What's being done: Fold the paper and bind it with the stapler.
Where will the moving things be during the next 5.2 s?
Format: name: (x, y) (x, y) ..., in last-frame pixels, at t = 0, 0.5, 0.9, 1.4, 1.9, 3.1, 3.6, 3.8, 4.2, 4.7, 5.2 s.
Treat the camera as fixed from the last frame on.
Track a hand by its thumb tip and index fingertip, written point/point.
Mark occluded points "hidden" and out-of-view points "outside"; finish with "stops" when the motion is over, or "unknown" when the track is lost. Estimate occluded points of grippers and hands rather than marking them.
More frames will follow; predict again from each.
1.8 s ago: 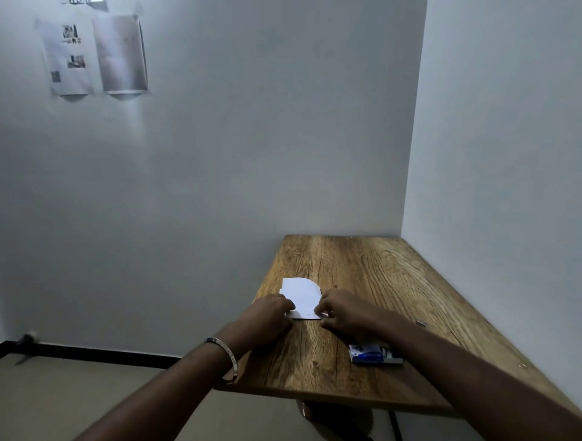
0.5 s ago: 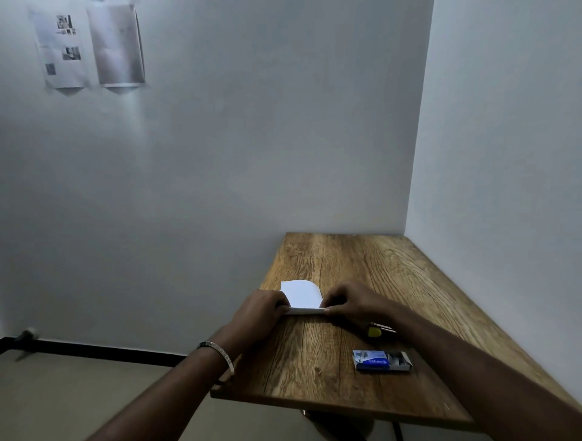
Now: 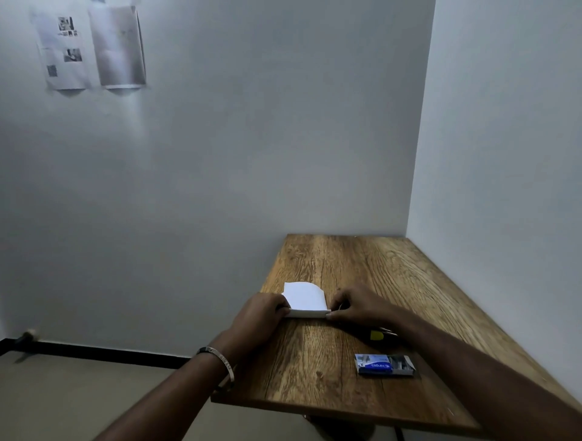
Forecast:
white folded paper: (305, 300) (304, 299) (304, 300) (302, 302) (303, 301) (302, 304) (302, 304) (303, 304) (305, 299) (309, 287) (315, 290)
left hand: (287, 304)/(289, 304) (286, 300)/(283, 307) (283, 300)/(282, 307) (286, 306)/(285, 300) (291, 309)/(303, 304) (286, 310)/(276, 298) (287, 311)/(276, 298) (287, 310)/(276, 298) (287, 309)/(274, 295) (292, 302)/(276, 289) (301, 308)/(302, 313)
right hand: (327, 314)/(328, 313) (325, 309)/(329, 312) (325, 309)/(329, 312) (323, 312)/(330, 310) (319, 310)/(316, 308) (328, 314)/(328, 307) (326, 311)/(333, 304) (327, 310)/(335, 308) (327, 312)/(332, 310) (332, 296)/(331, 297) (341, 296)/(339, 296)

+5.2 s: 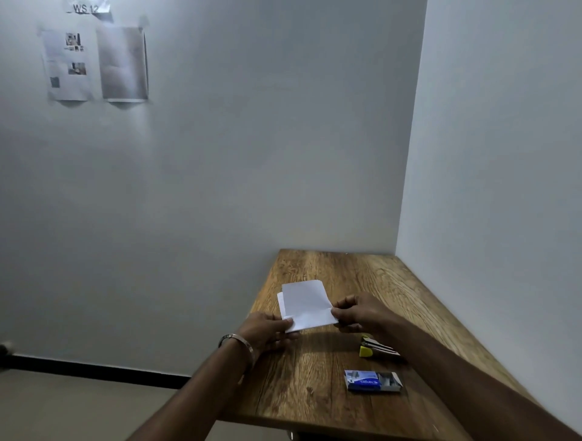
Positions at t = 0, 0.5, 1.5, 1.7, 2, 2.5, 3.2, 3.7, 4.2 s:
white folded paper: (306, 306) (300, 305) (295, 303) (293, 302) (289, 300) (291, 300) stops
yellow and silver stapler: (378, 348) (370, 351) (318, 322) (310, 320) (310, 326) (312, 323) (299, 322) (290, 325) (293, 329)
left hand: (293, 323)/(294, 328) (289, 322)/(290, 326) (287, 321)/(287, 324) (286, 319)/(286, 323) (285, 318)/(284, 321) (286, 319)/(287, 322) stops
right hand: (332, 312)/(330, 312) (365, 359)/(365, 337) (317, 340)/(323, 318) (314, 312)/(320, 325) (317, 299)/(314, 322) (312, 300)/(312, 318) (300, 302)/(303, 320) (287, 307)/(293, 318) (288, 305)/(295, 307)

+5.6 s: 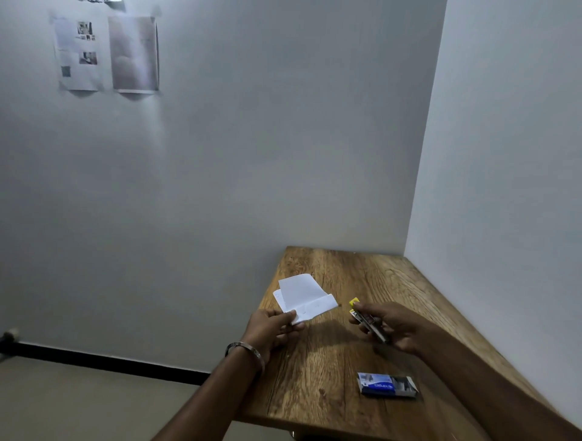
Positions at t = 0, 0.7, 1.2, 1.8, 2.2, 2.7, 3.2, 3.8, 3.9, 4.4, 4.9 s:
white folded paper: (304, 298) (313, 304) (315, 305) (306, 313) (303, 320) (300, 296) (299, 269) (300, 254) stops
yellow and silver stapler: (367, 320) (393, 339) (408, 351) stops
left hand: (297, 314)/(296, 316) (302, 320)/(301, 322) (304, 321)/(303, 324) (289, 320)/(284, 314) (282, 319)/(284, 321) (285, 311)/(281, 319) (288, 278)/(285, 284) (292, 265)/(288, 264) (292, 266)/(288, 264) (297, 270)/(288, 262) (303, 296)/(294, 301)
right hand: (351, 309)/(351, 321) (384, 348)/(386, 338) (371, 322)/(378, 303) (327, 326)/(325, 322) (328, 332)/(324, 333) (317, 313)/(324, 321) (307, 284)/(313, 287) (304, 270)/(311, 260) (303, 271)/(311, 261) (308, 274)/(318, 264) (326, 300)/(330, 300)

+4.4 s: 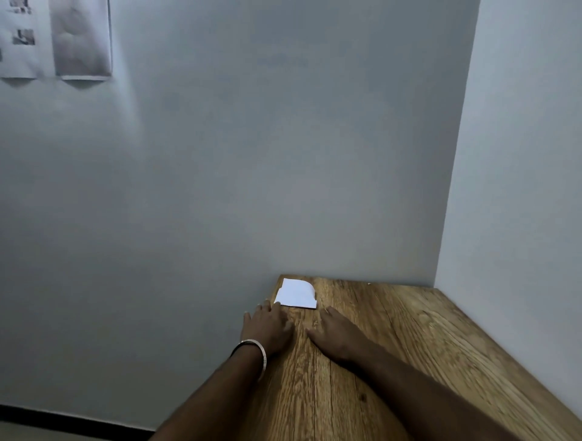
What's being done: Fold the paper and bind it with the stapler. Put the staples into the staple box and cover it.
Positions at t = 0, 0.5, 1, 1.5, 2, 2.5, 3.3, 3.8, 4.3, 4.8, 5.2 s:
left hand: (290, 319)/(279, 305) (298, 382)/(284, 387) outside outside outside outside outside outside outside outside outside
right hand: (306, 328)/(322, 307) (339, 392)/(343, 384) outside outside outside outside outside outside outside outside outside

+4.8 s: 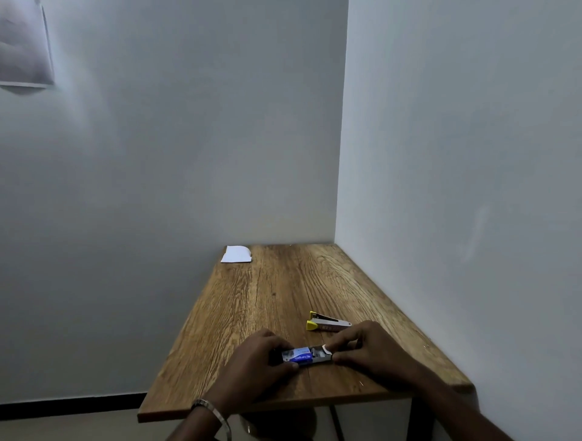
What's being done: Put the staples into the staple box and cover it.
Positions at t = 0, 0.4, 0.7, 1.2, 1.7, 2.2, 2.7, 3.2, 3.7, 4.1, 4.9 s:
right hand: (330, 355)/(323, 345) (314, 355)/(312, 347) (317, 357)/(313, 351) (332, 359)/(330, 355) (315, 359)/(313, 352) (323, 357)/(316, 342) (321, 354)/(315, 338) (317, 355)/(314, 350) (311, 356)/(309, 351) (307, 360)/(306, 337) (326, 324)/(323, 310)

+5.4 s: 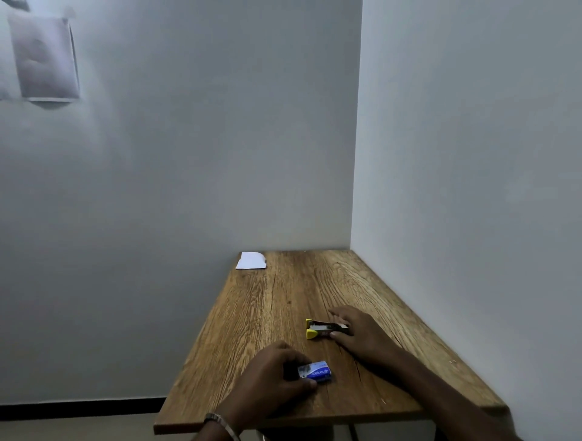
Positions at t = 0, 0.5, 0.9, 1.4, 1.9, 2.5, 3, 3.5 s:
yellow and silver stapler: (327, 329) (327, 331) (327, 331) (327, 331) (322, 319) (316, 281) (317, 261) (316, 259)
blue staple box: (315, 372) (315, 364) (324, 315) (326, 321) (322, 311) (316, 276) (317, 256) (316, 254)
left hand: (316, 378)/(314, 353) (314, 371)/(315, 355) (320, 315)/(319, 301) (321, 324)/(320, 312) (316, 316)/(316, 306) (312, 279)/(311, 273) (314, 260)/(312, 256) (311, 259)/(310, 246)
right hand: (331, 331)/(328, 307) (323, 367)/(315, 350) (331, 318)/(325, 308) (332, 326)/(328, 319) (331, 319)/(326, 308) (322, 280)/(318, 275) (322, 261)/(319, 257) (321, 259)/(322, 243)

